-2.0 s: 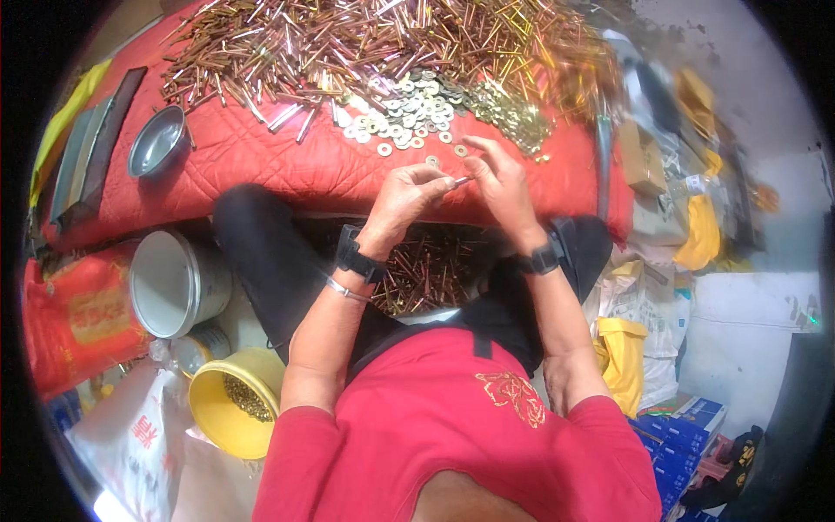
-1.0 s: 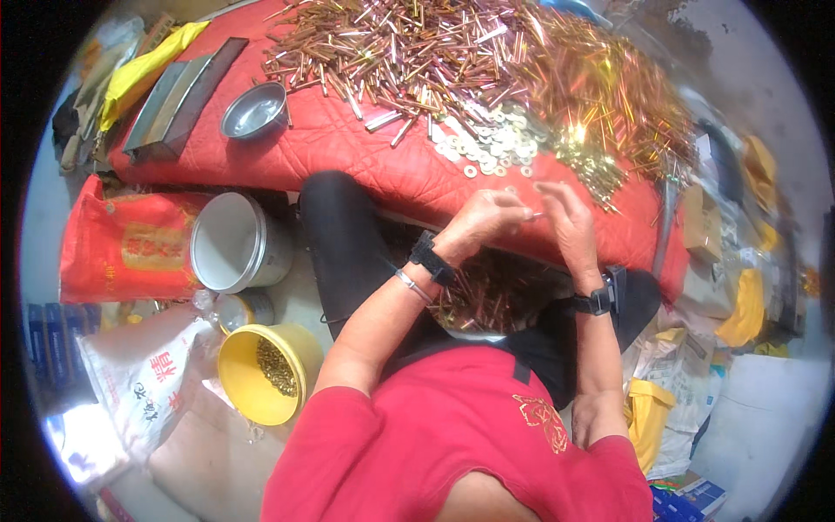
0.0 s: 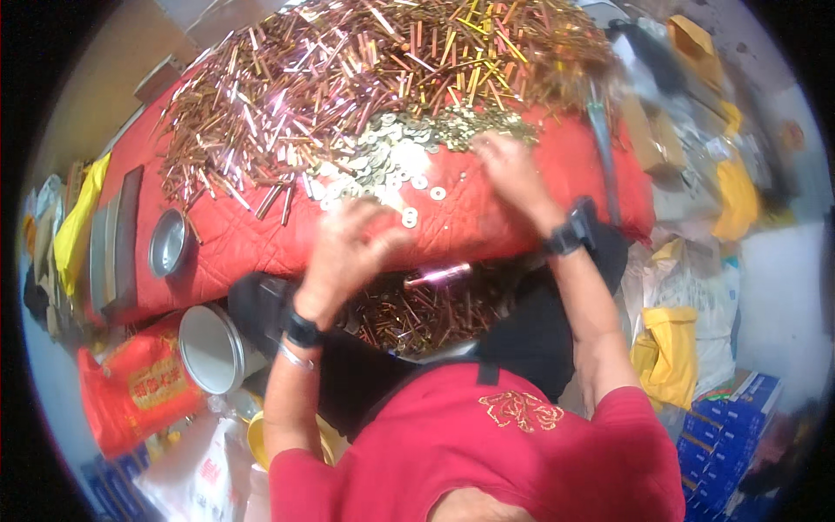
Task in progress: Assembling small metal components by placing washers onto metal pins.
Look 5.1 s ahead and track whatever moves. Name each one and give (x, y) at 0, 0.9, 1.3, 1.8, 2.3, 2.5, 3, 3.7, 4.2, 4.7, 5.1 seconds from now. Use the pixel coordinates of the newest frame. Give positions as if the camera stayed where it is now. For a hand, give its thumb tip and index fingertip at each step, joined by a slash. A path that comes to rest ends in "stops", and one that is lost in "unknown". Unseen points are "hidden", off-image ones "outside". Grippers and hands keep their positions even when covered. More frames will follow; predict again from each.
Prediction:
bunch of copper-colored metal sleeves: hidden hidden (376, 189) (375, 198) (369, 203) (369, 205) (369, 205) (364, 206) (366, 210) stops
copper-colored metal pin: hidden hidden (465, 151) (453, 191) (442, 174) (433, 181) (429, 182) (440, 184) (438, 185) (428, 193) (420, 199)
left hand: (402, 238)/(389, 211) (282, 170)/(274, 169) (372, 182)/(370, 166) (377, 194)/(375, 184) (369, 195)/(373, 186) (367, 194)/(370, 187) (368, 198)/(369, 188) (363, 199)/(361, 188) (365, 203)/(366, 193) (370, 204)/(371, 196) (373, 200)/(372, 190)
right hand: (477, 148)/(475, 145) (509, 124)/(516, 120) (463, 162)/(463, 153) (461, 196)/(456, 187) (453, 176)/(446, 169) (442, 182)/(433, 177) (438, 183)/(429, 182) (445, 190)/(449, 183) (446, 185)/(448, 184) (441, 187)/(446, 180) (448, 194)/(440, 189)

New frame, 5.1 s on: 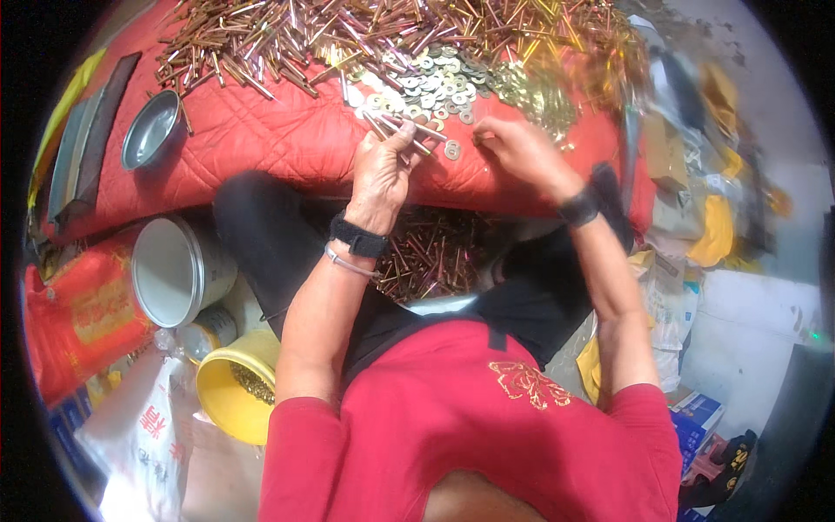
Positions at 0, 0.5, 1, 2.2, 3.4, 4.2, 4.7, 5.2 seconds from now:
bunch of copper-colored metal sleeves: (404, 132) (398, 134) (419, 150) (437, 124) (407, 119) (457, 170) (454, 164) (445, 155)
copper-colored metal pin: (460, 135) (449, 139) (434, 150) (447, 138) (428, 134) (496, 193) (494, 186) (483, 169)
left hand: (409, 123)/(408, 114) (401, 125)/(401, 115) (417, 137)/(412, 127) (442, 130)/(442, 120) (423, 109)/(423, 107) (483, 191)/(480, 203) (485, 185)/(473, 191) (468, 168)/(464, 178)
right hand: (486, 139)/(478, 132) (465, 150)/(458, 139) (451, 112)/(445, 105) (451, 148)/(453, 141) (465, 144)/(469, 138) (514, 182)/(513, 192) (508, 180)/(514, 195) (501, 153)/(502, 157)

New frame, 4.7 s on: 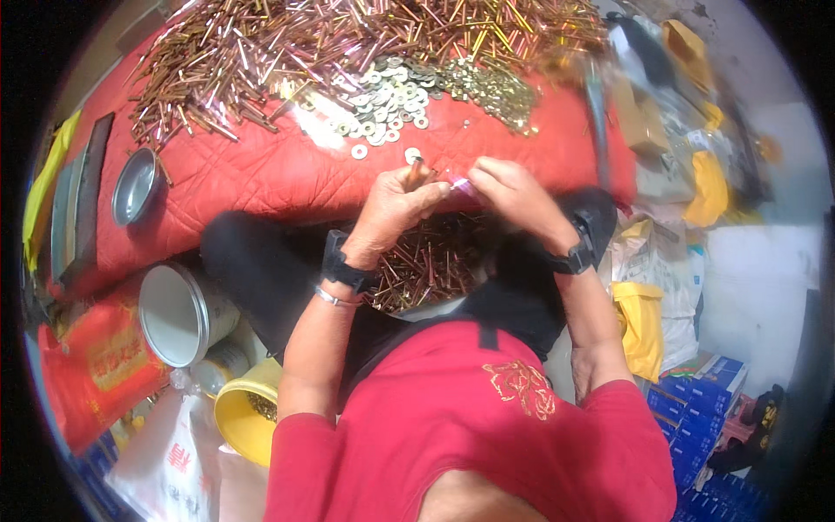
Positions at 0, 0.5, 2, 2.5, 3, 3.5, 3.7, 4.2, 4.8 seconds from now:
bunch of copper-colored metal sleeves: (415, 171) (405, 164) (391, 160) (417, 190) (377, 160) (389, 148) (367, 158) (362, 149) (363, 149)
copper-colored metal pin: (458, 185) (445, 170) (433, 163) (457, 207) hidden hidden hidden hidden hidden
copper-colored metal pin: hidden hidden hidden hidden hidden (473, 130) (471, 127) (438, 161) (424, 156)
left hand: (448, 186)/(438, 193) (430, 172)/(428, 183) (417, 166)/(421, 178) (431, 186)/(425, 193) (402, 161)/(396, 153) (409, 149)/(408, 138) (371, 135)/(383, 134) (365, 136)/(366, 136) (365, 141)/(367, 132)
right hand: (469, 176)/(481, 191) (460, 151)/(463, 154) (443, 151)/(450, 147) (460, 123)/(451, 118) (513, 73)/(510, 67) (479, 139)/(479, 132) (483, 140)/(482, 132) (449, 164)/(445, 157) (456, 147)/(454, 144)

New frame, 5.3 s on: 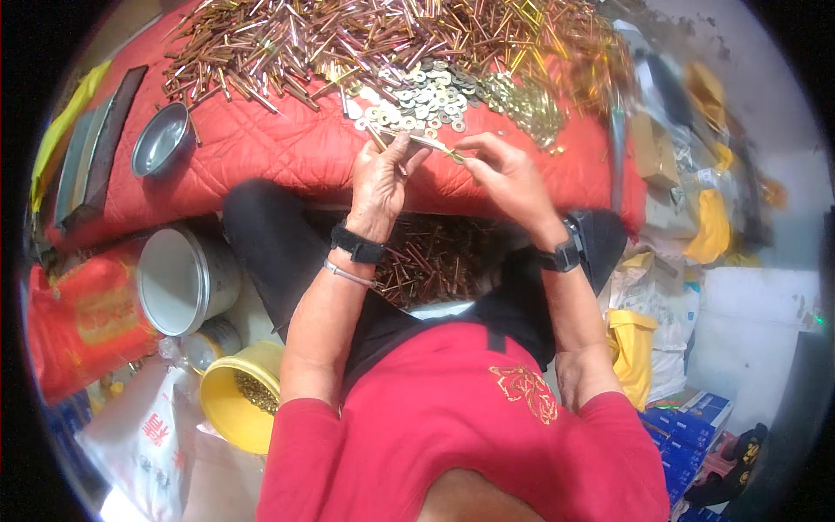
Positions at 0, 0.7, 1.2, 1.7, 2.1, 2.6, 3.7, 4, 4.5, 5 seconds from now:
bunch of copper-colored metal sleeves: (398, 140) (400, 142) (420, 159) (409, 162) (430, 152) (442, 160) stops
copper-colored metal pin: (450, 153) (451, 153) (445, 167) (407, 170) (454, 157) (464, 170) stops
left hand: (402, 133)/(403, 126) (402, 135)/(408, 129) (422, 155)/(424, 152) (409, 145)/(422, 151) (449, 157)/(455, 166) (461, 171)/(460, 181) stops
right hand: (470, 161)/(463, 148) (468, 160)/(459, 145) (465, 124)/(465, 115) (503, 115)/(502, 106) (470, 145)/(467, 137) (479, 161)/(477, 161) (481, 144)/(488, 155) (476, 148)/(483, 158) (479, 148)/(482, 156) (476, 150)/(478, 125)

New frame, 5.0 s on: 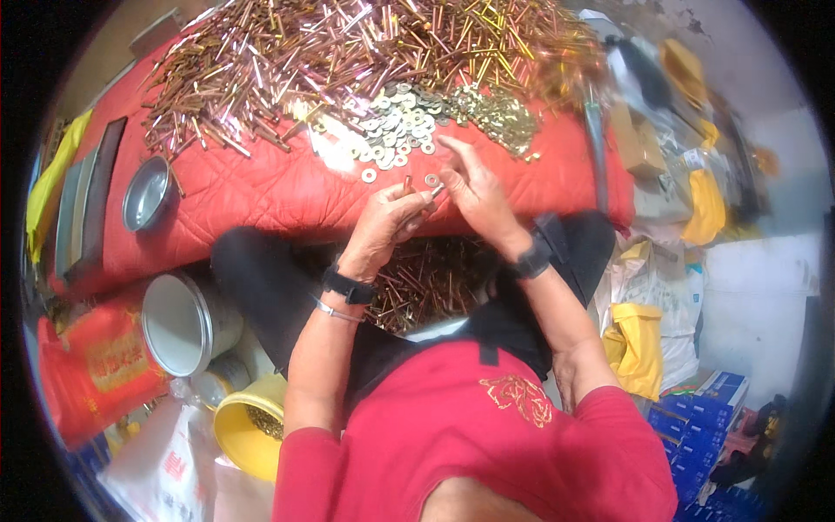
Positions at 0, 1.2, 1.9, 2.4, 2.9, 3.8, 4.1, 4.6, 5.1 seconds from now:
copper-colored metal pin: hidden (388, 183) (380, 175) (381, 175) (416, 170) (398, 189) (372, 177) (424, 175) (430, 183)
left hand: (429, 194)/(430, 205) (400, 183)/(404, 179) (378, 168)/(381, 163) (365, 166)/(372, 161) (401, 176)/(412, 171) (389, 178)/(399, 184) (365, 165)/(384, 165) (411, 179)/(416, 183) (416, 185)/(422, 190)
right hand: (444, 173)/(442, 147) (499, 75)/(495, 70) (443, 188)/(449, 182) (432, 172)/(428, 166) (442, 175)/(434, 159) (449, 124)/(451, 126) (475, 125)/(480, 123) (438, 163)/(433, 156) (443, 169)/(447, 169)

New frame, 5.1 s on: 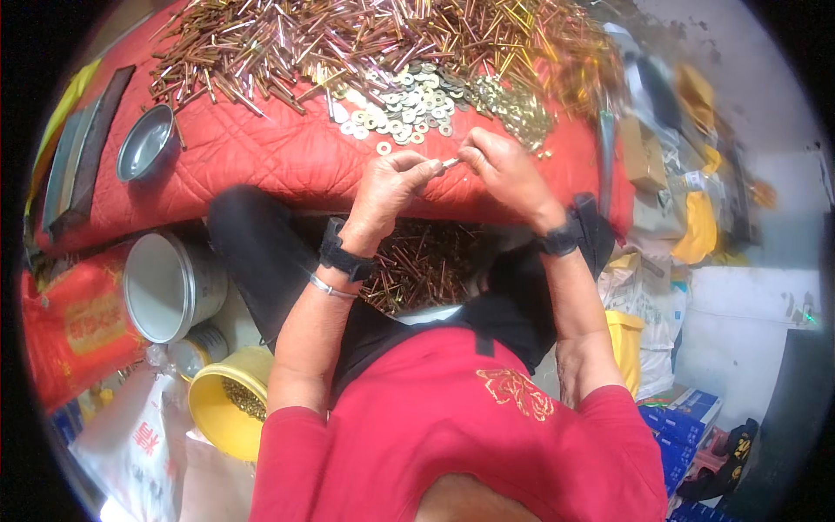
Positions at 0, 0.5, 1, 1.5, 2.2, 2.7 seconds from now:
right hand: (463, 151)/(467, 152) (464, 155)/(472, 159) (479, 144)/(472, 156) (472, 142)/(474, 156) (466, 151)/(475, 160) (472, 148)/(478, 159)

